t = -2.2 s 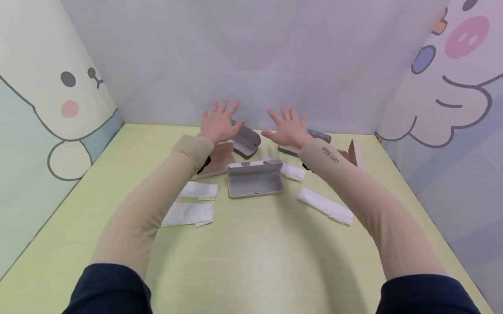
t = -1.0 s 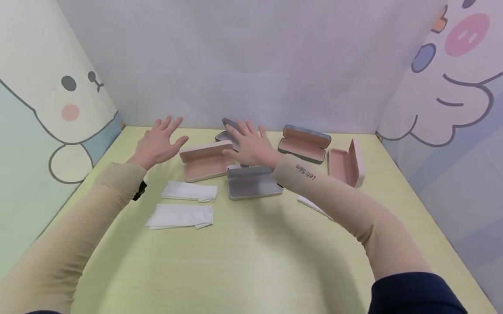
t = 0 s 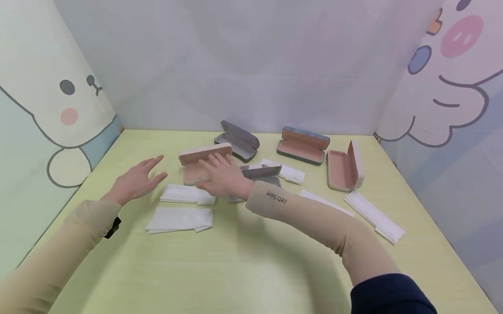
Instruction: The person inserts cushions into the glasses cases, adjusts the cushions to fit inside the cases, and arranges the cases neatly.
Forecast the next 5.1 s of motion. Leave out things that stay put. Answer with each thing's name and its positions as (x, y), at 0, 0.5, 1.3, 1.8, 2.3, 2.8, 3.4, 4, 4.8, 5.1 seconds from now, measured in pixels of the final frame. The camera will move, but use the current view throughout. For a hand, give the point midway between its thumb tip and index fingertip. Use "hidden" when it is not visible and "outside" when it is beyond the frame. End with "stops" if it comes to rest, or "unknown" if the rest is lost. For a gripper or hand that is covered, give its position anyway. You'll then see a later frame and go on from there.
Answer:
folded white cloth cushion: (188, 194) (188, 194) (187, 193) (188, 192) (188, 192) (197, 181) (232, 171) (256, 180) (253, 187) (254, 188)
left hand: (162, 165) (166, 181) (166, 190) (167, 189) (167, 188) (171, 179) (202, 175) (228, 185) (232, 190) (232, 192)
right hand: (196, 173) (199, 191) (204, 198) (209, 196) (212, 192) (222, 181) (258, 164) (279, 173) (276, 180) (277, 179)

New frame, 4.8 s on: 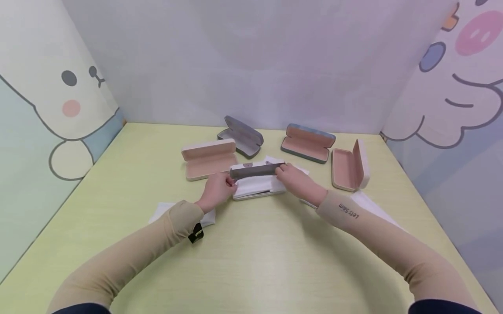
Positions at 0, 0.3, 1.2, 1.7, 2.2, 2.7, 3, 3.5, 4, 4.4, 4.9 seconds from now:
left hand: (235, 188) (235, 189) (233, 189) (234, 177) (233, 171) (234, 174) (235, 175) (237, 175) (237, 177) (236, 180) (236, 180)
right hand: (280, 178) (281, 177) (285, 177) (284, 172) (280, 165) (279, 166) (279, 167) (280, 173) (280, 176) stops

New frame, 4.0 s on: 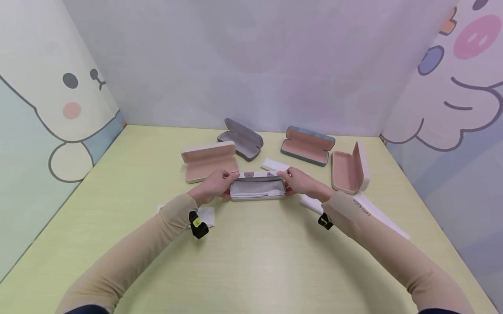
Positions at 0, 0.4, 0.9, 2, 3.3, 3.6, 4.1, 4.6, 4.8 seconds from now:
left hand: (237, 179) (236, 182) (235, 182) (234, 183) (234, 185) (234, 185) stops

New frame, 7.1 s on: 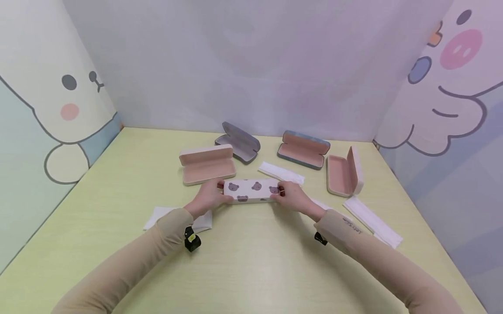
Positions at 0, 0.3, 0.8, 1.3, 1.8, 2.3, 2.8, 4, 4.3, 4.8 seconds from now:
white bear-print glasses case: (251, 191) (242, 191) (227, 191) (214, 190) (196, 191) (173, 194) (153, 194) (138, 193) stops
left hand: (228, 194) (219, 194) (202, 194) (187, 195) (167, 196) (144, 196) (124, 197) (115, 164) (140, 146) (179, 150)
right hand: (275, 198) (266, 198) (249, 198) (234, 198) (215, 198) (192, 200) (170, 203) (190, 178) (212, 158) (229, 150)

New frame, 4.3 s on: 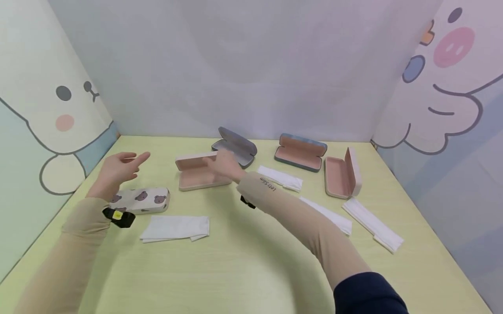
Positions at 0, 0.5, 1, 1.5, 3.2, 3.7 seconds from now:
cream glasses case with pink lining: (202, 171) (202, 171) (205, 171) (210, 173) (225, 181) (225, 181)
left hand: (135, 154) (175, 156) (179, 160) (185, 164) (202, 141) (254, 135)
right hand: (208, 164) (225, 154) (223, 157) (229, 158) (272, 151) unknown

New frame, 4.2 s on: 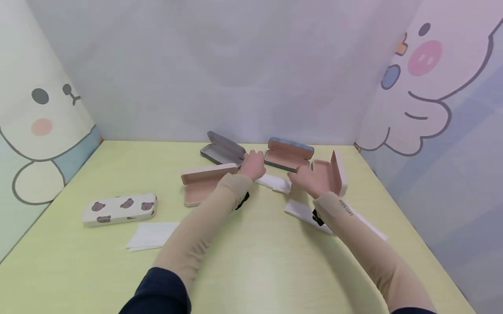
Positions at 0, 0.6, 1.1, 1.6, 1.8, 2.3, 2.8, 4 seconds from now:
folded white cloth cushion: (272, 182) (274, 183) (274, 183) (277, 172) (276, 164) (265, 153) (245, 154) (212, 183)

